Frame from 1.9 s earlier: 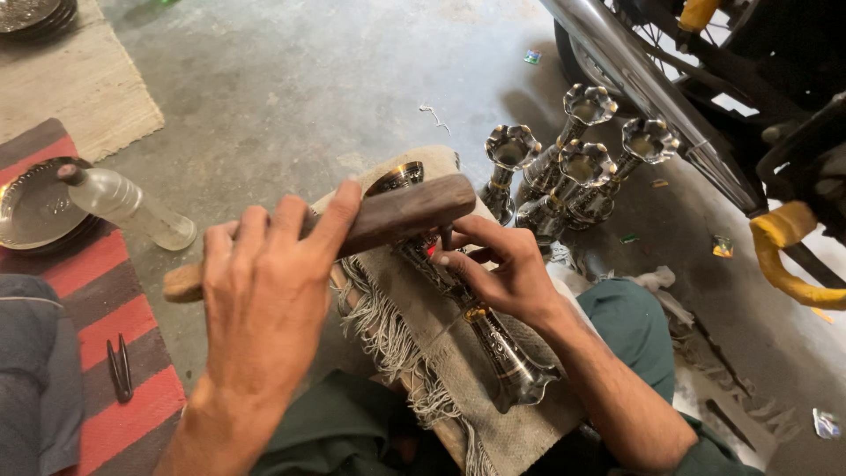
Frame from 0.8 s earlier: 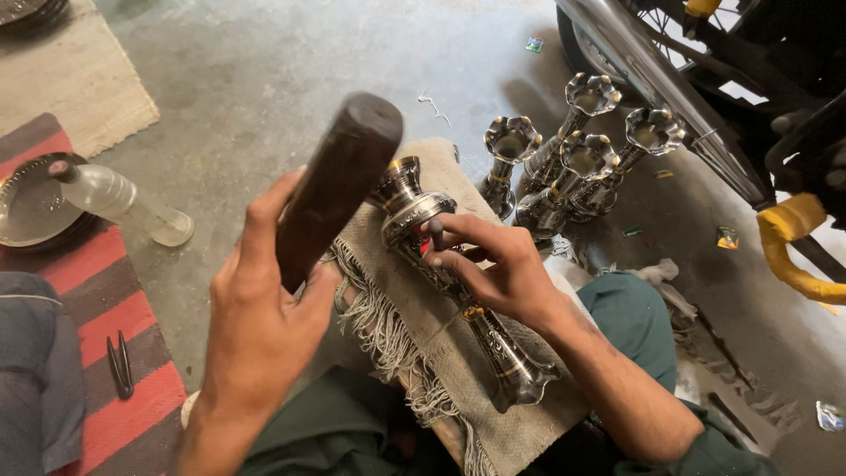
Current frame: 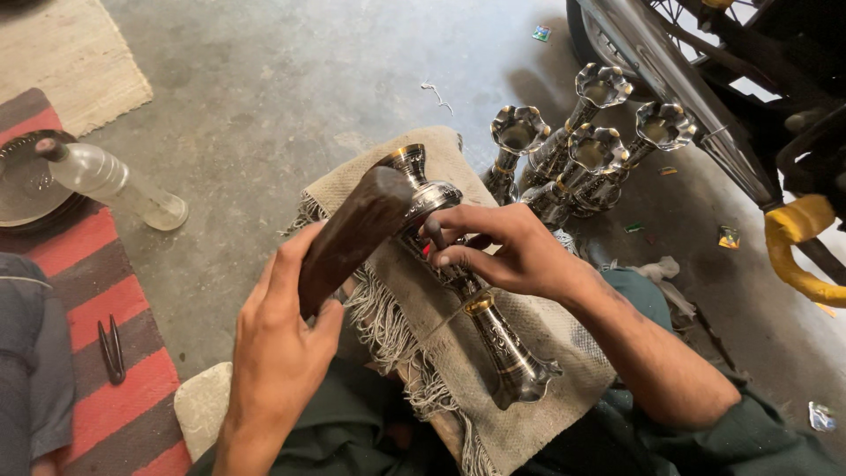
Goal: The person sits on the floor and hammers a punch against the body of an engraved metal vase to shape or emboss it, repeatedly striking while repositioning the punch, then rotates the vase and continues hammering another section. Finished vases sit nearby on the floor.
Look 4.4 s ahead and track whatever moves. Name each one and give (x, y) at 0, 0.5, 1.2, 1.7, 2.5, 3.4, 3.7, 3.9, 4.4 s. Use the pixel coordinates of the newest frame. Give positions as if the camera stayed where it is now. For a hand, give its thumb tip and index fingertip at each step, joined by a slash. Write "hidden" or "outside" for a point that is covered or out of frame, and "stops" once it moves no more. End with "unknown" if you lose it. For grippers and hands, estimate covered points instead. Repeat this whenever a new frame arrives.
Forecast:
dark wooden mallet: (349, 241) (359, 223) (350, 240) (336, 232) (338, 257) (367, 232) (362, 228) (361, 233) (276, 301)
small metal punch with red band: (434, 238) (431, 239) (436, 241) (454, 220) (452, 232) (443, 242) (443, 236) (442, 238) (454, 226)
left hand: (335, 298)/(315, 219) (344, 283)/(320, 184) (305, 275)/(328, 199) (314, 288)/(304, 204) (326, 315)/(311, 224) (328, 261)/(369, 174) (327, 258)/(363, 165) (323, 260)/(356, 182) (353, 310)/(324, 282)
right hand: (441, 260)/(428, 226) (443, 261)/(427, 221) (439, 262)/(422, 229) (454, 244)/(446, 211) (458, 256)/(446, 209) (446, 259)/(435, 230) (448, 256)/(435, 218) (449, 259)/(437, 228) (459, 252)/(440, 213)

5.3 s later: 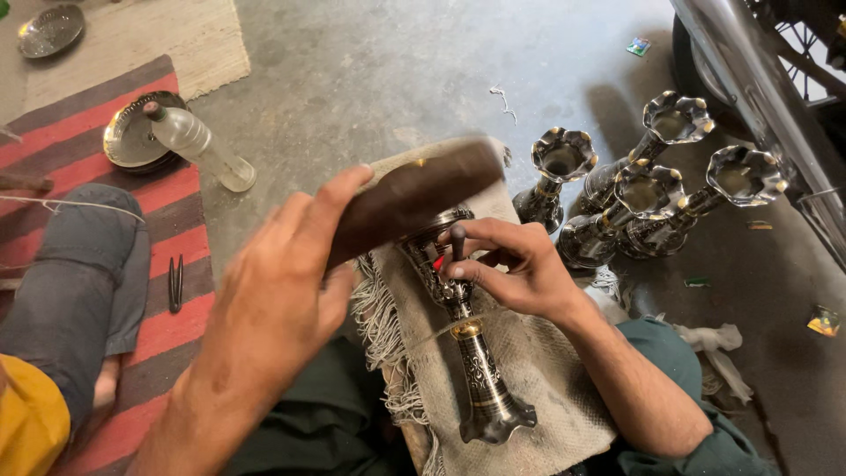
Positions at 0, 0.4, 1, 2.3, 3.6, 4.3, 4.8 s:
dark wooden mallet: (383, 214) (365, 218) (342, 231) (386, 224) (397, 197) (363, 239) (343, 252)
small metal punch with red band: (456, 247) (457, 243) (459, 241) (457, 247) (453, 247) (445, 243) (424, 266)
left hand: (344, 264)/(358, 171) (325, 250)/(356, 163) (304, 252)/(341, 186) (342, 268)/(373, 177) (344, 255)/(356, 150) (328, 297)/(320, 225) (323, 301)/(311, 212)
right hand: (462, 272)/(456, 230) (462, 267)/(454, 233) (460, 266)/(453, 226) (463, 266)/(455, 231) (460, 268)/(446, 239) (454, 271)/(438, 234) (447, 286)/(423, 252)

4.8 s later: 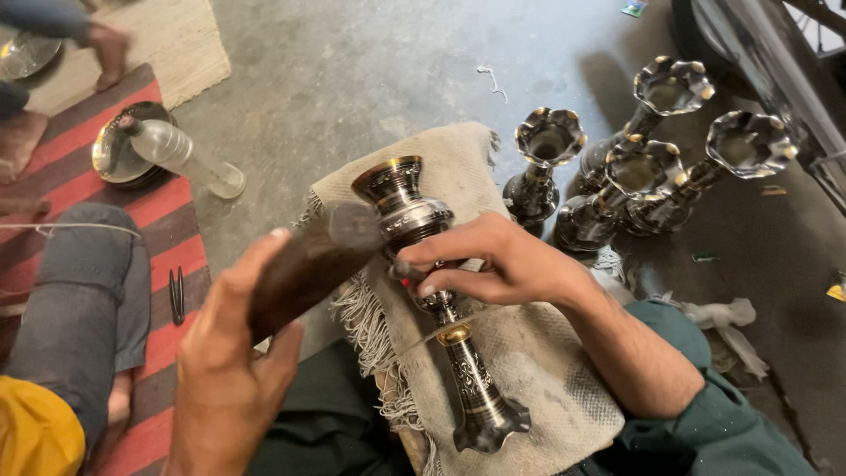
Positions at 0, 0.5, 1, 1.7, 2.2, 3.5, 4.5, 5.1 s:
dark wooden mallet: (307, 271) (357, 414) (369, 434) (369, 434) (379, 410) (376, 432) stops
small metal punch with red band: (404, 271) (574, 240) (589, 269) hidden hidden (569, 431) (648, 397) (644, 228)
engraved metal vase: (443, 308) (443, 308) (439, 300) (438, 293) (429, 281) (269, 255) (238, 273) (238, 276)
beige string: (452, 325) (452, 325) (452, 325) (469, 312) (466, 307) (479, 444) (496, 434) (531, 413)
left hand: (299, 317)/(272, 231) (365, 420)/(349, 372) (550, 417)/(566, 388) (513, 409)/(522, 405) (365, 383)/(371, 367) (295, 292)/(318, 259) (257, 257)/(237, 255) (483, 442)/(485, 407)
right hand: (430, 290)/(401, 257) (579, 252)/(576, 227) (600, 246)/(597, 243) (526, 280)/(510, 283) (508, 286)/(494, 272) (543, 404)/(550, 406) (612, 365)/(604, 352) (624, 207)/(635, 167)

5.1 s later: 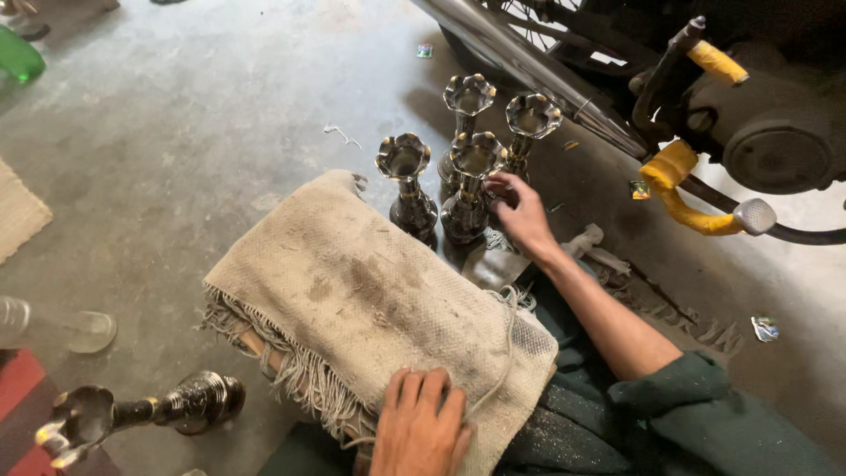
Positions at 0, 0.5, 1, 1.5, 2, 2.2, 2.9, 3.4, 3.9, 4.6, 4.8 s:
small metal punch with red band: (502, 198) hidden hidden hidden hidden (533, 364) hidden hidden hidden (443, 229) (444, 231)
engraved metal vase: (469, 192) (471, 206) (467, 263) (399, 328) (393, 337) (393, 337) (393, 337) (393, 337) (378, 321) stops
beige string: (496, 383) (496, 383) (501, 376) (495, 418) (466, 424) (452, 381) (405, 326) (411, 327) (397, 311) (398, 330) (398, 330)
left hand: (471, 434)/(458, 402) (438, 363)/(431, 353) (489, 425)/(479, 406) (486, 442)/(479, 422) (470, 428)/(459, 417) (426, 402)/(414, 396) (375, 381)/(381, 376) (395, 379)/(383, 362) (501, 352)/(484, 356) (488, 394)/(470, 381) (366, 458)/(344, 444)
right hand: (482, 189)/(475, 157) (452, 199)/(456, 171) (474, 302)/(427, 321) (457, 371)/(432, 399) (460, 356)/(428, 340) (520, 386)/(489, 354) (381, 282)/(358, 275) (392, 315)/(377, 306) (355, 336)/(338, 325) (442, 236)/(431, 225) (445, 243)/(432, 234)

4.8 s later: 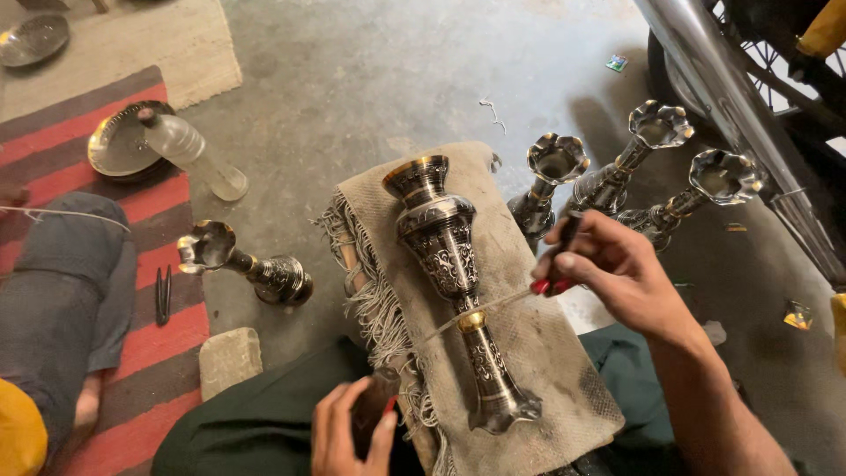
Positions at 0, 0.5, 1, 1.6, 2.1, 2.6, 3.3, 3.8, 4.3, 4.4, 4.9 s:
dark wooden mallet: (370, 413) (353, 399) (344, 316) (332, 304) (338, 299) (342, 280) (343, 295) (338, 314) (353, 267) (341, 288) (333, 262)
small metal punch with red band: (562, 249) (436, 262) (440, 270) (437, 268) (440, 270) (428, 266) (425, 264) (439, 258) stops
left hand: (381, 406)/(370, 383) (385, 428)/(366, 404) (349, 356)/(318, 286) (340, 330)/(315, 253) (332, 320)/(321, 247) (337, 326)/(324, 250) (332, 337)/(306, 267) (364, 356)/(332, 304) (336, 322)/(324, 231) (328, 317)/(326, 232) (330, 308)/(308, 223)
right hand: (558, 260)/(549, 246) (444, 287)/(445, 265) (452, 289)/(439, 254) (448, 287)/(431, 254) (444, 287)/(435, 261) (440, 289)/(429, 265) (440, 287)/(424, 263) (447, 284)/(434, 247) (447, 287)/(432, 250) (446, 285)/(440, 258) (446, 285)/(431, 251)

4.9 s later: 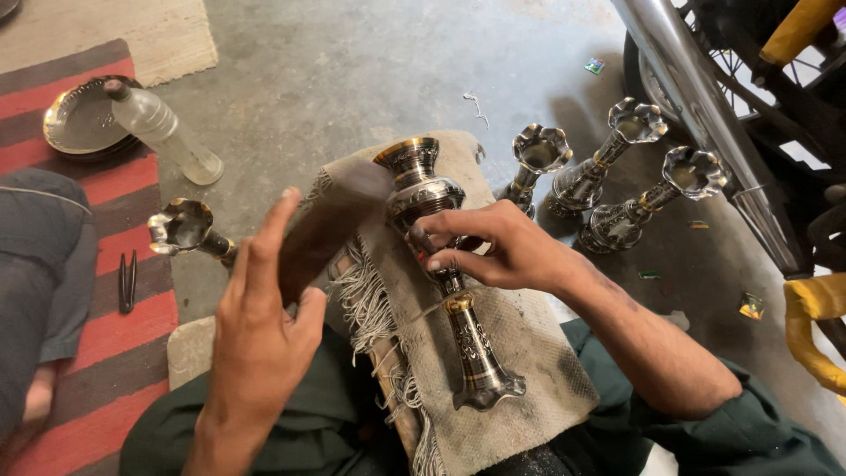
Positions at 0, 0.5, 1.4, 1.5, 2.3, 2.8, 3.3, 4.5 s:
dark wooden mallet: (324, 235) (339, 248) (295, 237) (300, 223) (320, 219) (321, 226) (322, 204) (329, 235)
left hand: (316, 287)/(299, 196) (305, 285)/(305, 200) (316, 285)/(274, 202) (316, 282)/(288, 191) (311, 279)/(307, 186) (305, 279)/(294, 197) (314, 271)/(314, 180) (297, 270)/(310, 187)
right hand: (434, 267)/(419, 233) (435, 266)/(418, 236) (433, 264)/(419, 222) (434, 264)/(420, 222) (434, 261)/(420, 225) (436, 256)/(424, 218) (433, 257)/(421, 216) (436, 251)/(422, 210)

